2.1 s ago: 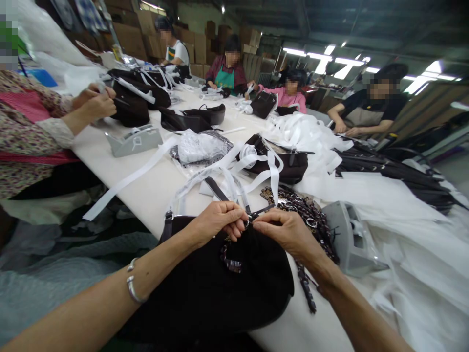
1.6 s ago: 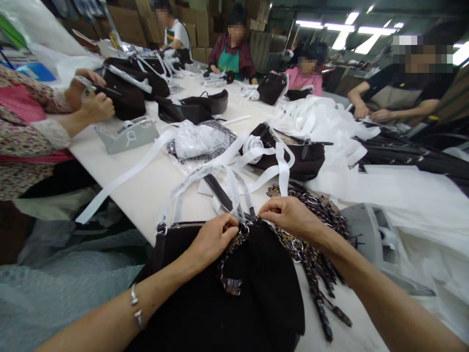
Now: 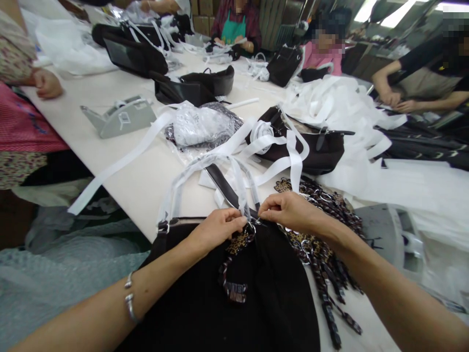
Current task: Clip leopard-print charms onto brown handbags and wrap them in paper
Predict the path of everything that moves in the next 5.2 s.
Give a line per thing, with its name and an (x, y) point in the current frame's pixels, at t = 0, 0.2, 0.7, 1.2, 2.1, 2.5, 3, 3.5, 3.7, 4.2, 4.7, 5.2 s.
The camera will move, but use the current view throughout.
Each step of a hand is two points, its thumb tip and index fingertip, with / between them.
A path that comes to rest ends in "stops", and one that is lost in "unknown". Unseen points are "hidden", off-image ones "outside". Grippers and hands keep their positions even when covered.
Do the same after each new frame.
left hand: (249, 220)/(246, 227) (253, 216)/(246, 222) (249, 216)/(249, 216) (250, 212)/(248, 213) (254, 212)/(251, 208) (257, 207)/(256, 203) (255, 206)/(254, 199) stops
right hand: (263, 216)/(262, 220) (264, 216)/(265, 220) (267, 214)/(267, 217) (266, 211)/(266, 214) (266, 213)/(268, 217) (266, 212)/(270, 215) (265, 210)/(268, 212) (265, 209)/(268, 211) (265, 210)/(267, 211) (266, 211)/(269, 212) (265, 208)/(267, 211) (263, 212)/(264, 213)

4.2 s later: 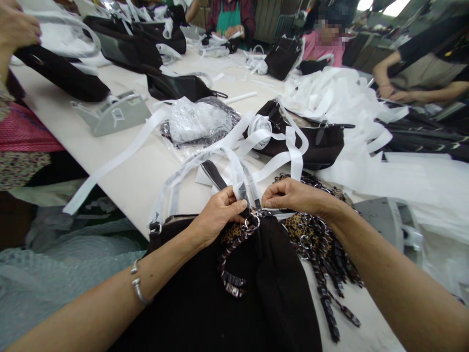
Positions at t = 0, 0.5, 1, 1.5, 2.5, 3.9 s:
dark brown handbag with wrapped handles: (226, 288) (226, 289) (226, 289) (226, 288) (226, 288) (218, 304)
left hand: (252, 202)/(250, 195) (251, 202)/(250, 194) (251, 201)/(250, 194) (257, 200)/(252, 197) (255, 200)/(253, 196) (241, 220)/(244, 222)
right hand: (263, 206)/(266, 208) (262, 204)/(265, 206) (260, 208)/(261, 209) (260, 213)/(263, 213) (256, 214)/(259, 215) (251, 221)/(251, 223)

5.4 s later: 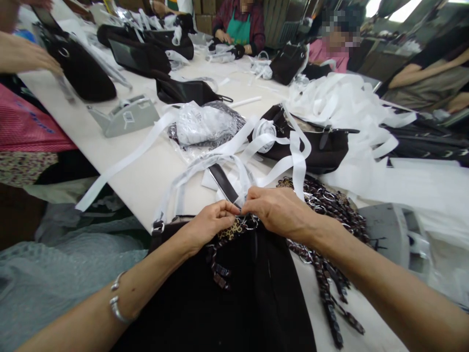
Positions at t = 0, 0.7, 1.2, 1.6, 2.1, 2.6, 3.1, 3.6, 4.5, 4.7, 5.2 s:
dark brown handbag with wrapped handles: (224, 291) (223, 291) (223, 292) (223, 292) (222, 293) (223, 294) (220, 296) (218, 301) (199, 305) stops
leopard-print charm with cord: (220, 244) (220, 244) (221, 245) (221, 244) (221, 243) (222, 243) (218, 266) (217, 267) (216, 258) (228, 246) (273, 253)
left hand: (242, 220)/(239, 214) (241, 218)/(239, 211) (240, 215)/(238, 206) (240, 214)/(239, 203) (241, 210)/(237, 199) (241, 210)/(241, 202) (241, 234)/(250, 236) (247, 228)/(247, 233) (233, 215)/(232, 211) (234, 220)/(238, 218) (243, 221)/(254, 208)
right hand: (256, 208)/(246, 215) (256, 209)/(244, 214) (253, 209)/(244, 218) (248, 208)/(241, 217) (248, 212)/(242, 215) (249, 215)/(240, 212) (253, 220)/(244, 213) (257, 217)/(250, 211) (237, 233)/(231, 229) (247, 230)/(241, 224) (258, 237)/(263, 226)

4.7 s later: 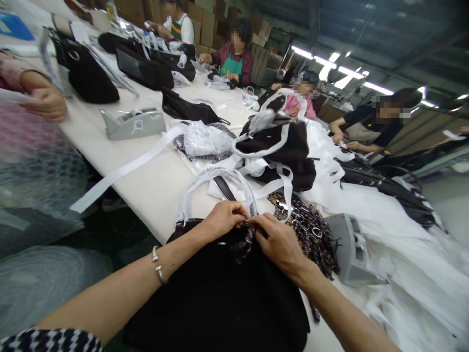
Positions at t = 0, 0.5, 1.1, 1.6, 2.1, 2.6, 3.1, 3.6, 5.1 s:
dark brown handbag with wrapped handles: (220, 288) (224, 287) (224, 288) (221, 291) (222, 291) (223, 291) (224, 287) (228, 284) (226, 282)
leopard-print charm with cord: (240, 242) (276, 243) (269, 242) (247, 254) (239, 255) stops
left hand: (245, 220)/(248, 219) (252, 221)/(261, 211) (254, 222)/(260, 211) (251, 226)/(257, 214) (247, 232)/(249, 220) (249, 231)/(252, 221) (257, 231)/(262, 232) (262, 223)/(260, 233) (263, 227)/(258, 232)
right hand: (255, 228)/(249, 224) (265, 232)/(266, 225) (265, 229)/(262, 223) (262, 232)/(255, 224) (257, 239)/(251, 227) (259, 234)/(253, 224) (267, 229)/(269, 220) (276, 220)/(274, 212) (261, 215)/(258, 216)

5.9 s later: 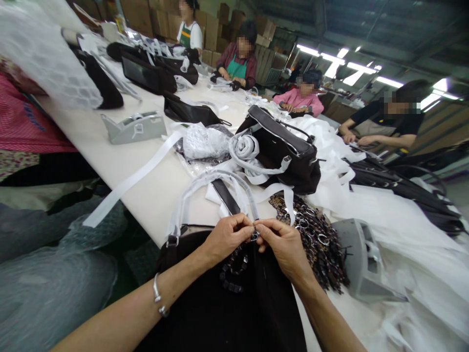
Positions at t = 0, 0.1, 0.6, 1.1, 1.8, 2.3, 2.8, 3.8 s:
dark brown handbag with wrapped handles: (218, 295) (218, 296) (218, 297) (228, 295) (220, 310) (222, 349) (204, 332) (207, 325)
leopard-print charm with cord: (234, 266) (234, 266) (234, 272) (234, 273) (227, 258) (234, 263) (225, 253) (240, 269)
left hand: (255, 228)/(253, 233) (254, 229)/(253, 234) (250, 235)/(251, 242) (243, 247)/(242, 240) (246, 240)/(245, 232) (255, 242)/(256, 236) (244, 250)/(238, 244) (232, 248)/(232, 236)
right hand: (257, 225)/(254, 225) (256, 226)/(254, 226) (255, 234)/(252, 239) (267, 263)/(264, 260) (282, 316)/(275, 321) (288, 347)/(278, 346) (260, 316)/(251, 315) (250, 240)/(252, 242)

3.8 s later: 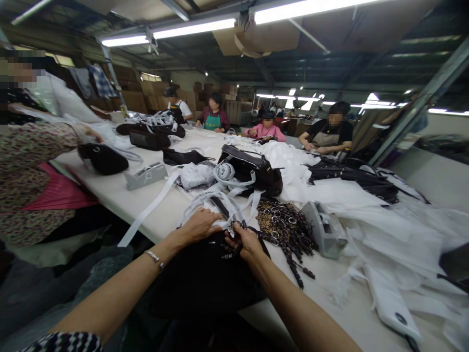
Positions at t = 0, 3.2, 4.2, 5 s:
dark brown handbag with wrapped handles: (211, 274) (221, 270) stops
leopard-print charm with cord: (229, 242) (219, 247) (221, 250) (218, 266)
white wrapping paper sheet: hidden outside (210, 287) (210, 287)
left hand: (220, 229)/(221, 224) (229, 237)/(225, 244) (231, 240)/(227, 247) (219, 237)/(220, 231)
right hand: (232, 222)/(234, 225) (259, 332)/(260, 316) (232, 238)/(231, 243) (226, 243)/(227, 243)

